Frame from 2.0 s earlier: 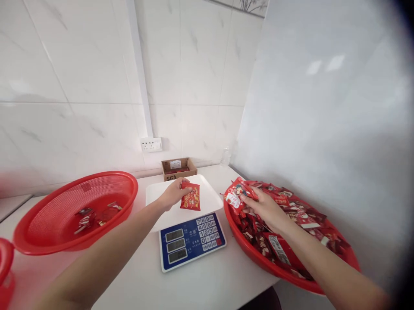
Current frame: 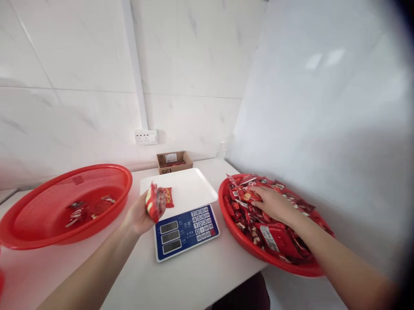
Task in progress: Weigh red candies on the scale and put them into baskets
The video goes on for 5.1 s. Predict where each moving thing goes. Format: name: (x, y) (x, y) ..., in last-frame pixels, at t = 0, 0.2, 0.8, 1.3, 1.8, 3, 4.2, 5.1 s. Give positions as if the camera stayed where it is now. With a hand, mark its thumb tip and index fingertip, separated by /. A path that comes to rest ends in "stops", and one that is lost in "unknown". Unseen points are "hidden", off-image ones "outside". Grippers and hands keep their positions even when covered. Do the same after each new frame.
puffy red and white snack packet: (155, 203) (157, 225) (148, 248) (145, 258) (135, 263) (135, 270) (157, 251) (148, 260)
red twin candy packet with white lettering: hidden hidden hidden hidden (262, 197) (189, 193) stops
left hand: (159, 187)/(163, 190) (167, 202)/(169, 207) (164, 221)/(164, 224) (161, 231)/(162, 233) (152, 234)/(154, 238) (151, 238)/(153, 243) (171, 230)/(170, 232) (163, 236)/(163, 240)
right hand: (255, 200)/(249, 188) (258, 189)/(251, 179) (259, 207)/(255, 199) (259, 207)/(254, 209) (269, 186)/(263, 191) (200, 188)/(197, 185) (264, 203)/(259, 204) (245, 196)/(246, 203)

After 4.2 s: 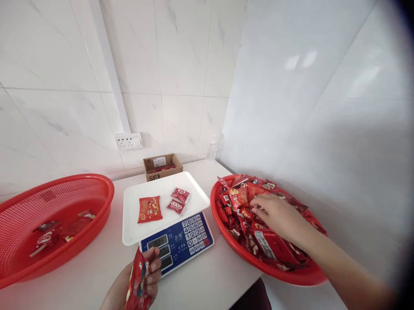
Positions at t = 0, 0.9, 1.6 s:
puffy red and white snack packet: (137, 282) (127, 297) (122, 309)
small orange-red candy: hidden (235, 204) (166, 213)
left hand: (155, 252)/(155, 253) (146, 261)/(147, 265) (138, 266)/(140, 273)
right hand: (256, 206)/(251, 208) (237, 202)/(238, 210) (178, 210)/(177, 212)

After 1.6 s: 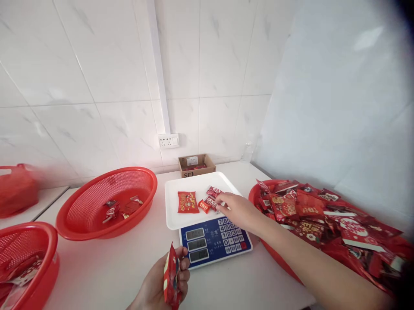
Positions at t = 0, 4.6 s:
puffy red and white snack packet: (171, 276) (205, 294)
left hand: (181, 246)/(184, 252) (198, 295)/(200, 285)
right hand: (217, 205)/(214, 206) (231, 201)/(227, 194)

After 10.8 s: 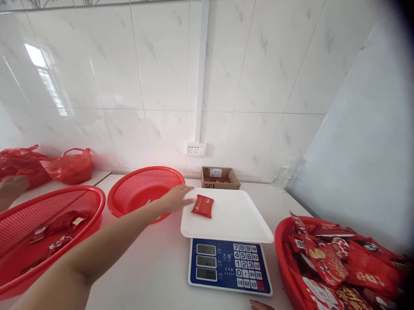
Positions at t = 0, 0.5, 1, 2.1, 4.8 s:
orange-red square snack packet: (203, 206) (198, 192) (158, 204) stops
left hand: (195, 201)/(194, 189) (197, 194)/(202, 188) (197, 234)/(201, 219) (201, 267)/(204, 261) (200, 261)/(203, 257)

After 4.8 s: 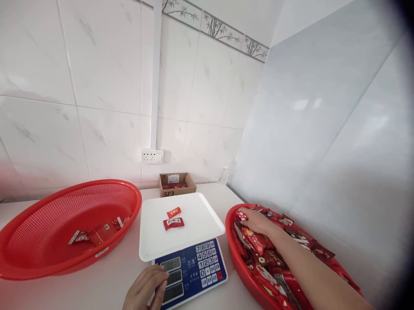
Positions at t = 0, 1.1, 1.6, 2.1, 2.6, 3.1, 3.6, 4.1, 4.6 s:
dark red candy packet with round logo: hidden hidden (243, 210) (201, 218) (189, 223) (189, 223) (189, 223) (189, 223) (186, 234)
white packet with red pattern: hidden hidden (236, 196) (196, 202) (200, 202) (205, 214) (199, 211) stops
small red candy with white pattern: hidden (251, 218) (246, 197) (210, 199) (213, 196) (215, 205) (212, 202) (199, 209) hidden
right hand: (244, 221)/(238, 214) (255, 222)/(246, 213) (245, 198)/(239, 193) (206, 206)/(203, 199) (209, 201)/(207, 195) (212, 211)/(207, 205) (209, 206)/(205, 201) (199, 213)/(199, 200) (190, 234)/(186, 231)

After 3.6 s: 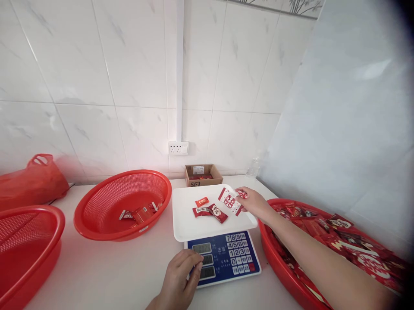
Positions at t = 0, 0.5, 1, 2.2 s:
dark red candy packet with round logo: (217, 213) (217, 213) (216, 222) (217, 225)
small red candy with white pattern: (241, 193) (227, 200) hidden (225, 211)
right hand: (238, 197)/(234, 192) (227, 203)/(227, 191) (219, 223)/(214, 219) (232, 214)/(227, 212)

